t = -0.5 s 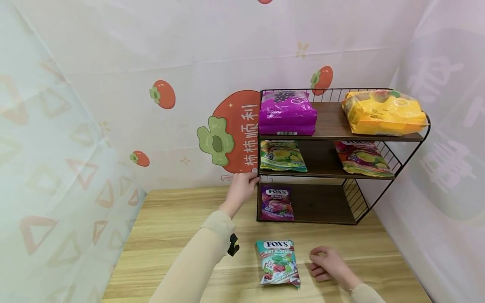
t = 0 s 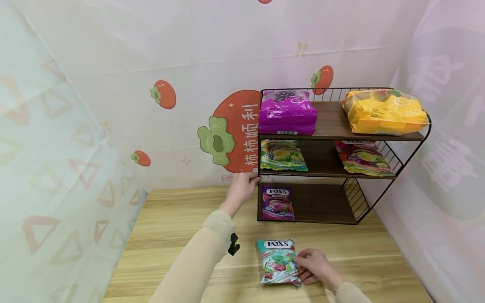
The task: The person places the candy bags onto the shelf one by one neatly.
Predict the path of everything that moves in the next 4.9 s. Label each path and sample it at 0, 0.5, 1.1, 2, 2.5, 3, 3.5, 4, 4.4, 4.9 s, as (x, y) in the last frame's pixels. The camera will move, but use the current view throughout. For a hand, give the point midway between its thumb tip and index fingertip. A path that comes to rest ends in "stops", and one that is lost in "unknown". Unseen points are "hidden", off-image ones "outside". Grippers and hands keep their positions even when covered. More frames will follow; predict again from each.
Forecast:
teal Fox's mint candy bag: (278, 262) (277, 261) (275, 261) (286, 259) (296, 254) (309, 243) (323, 231) (332, 221) (335, 219) (340, 221)
right hand: (291, 261) (287, 263) (287, 266) (297, 258) (307, 254) (323, 244) (337, 232) (347, 222) (349, 220) (354, 220)

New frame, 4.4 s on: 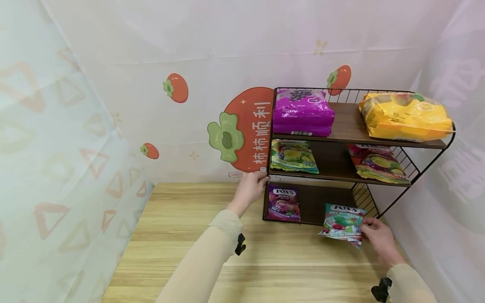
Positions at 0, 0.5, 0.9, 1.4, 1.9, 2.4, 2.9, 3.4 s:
right hand: (358, 225) (363, 226) (367, 225) (369, 226) (362, 227) (353, 225) (343, 229) (337, 237)

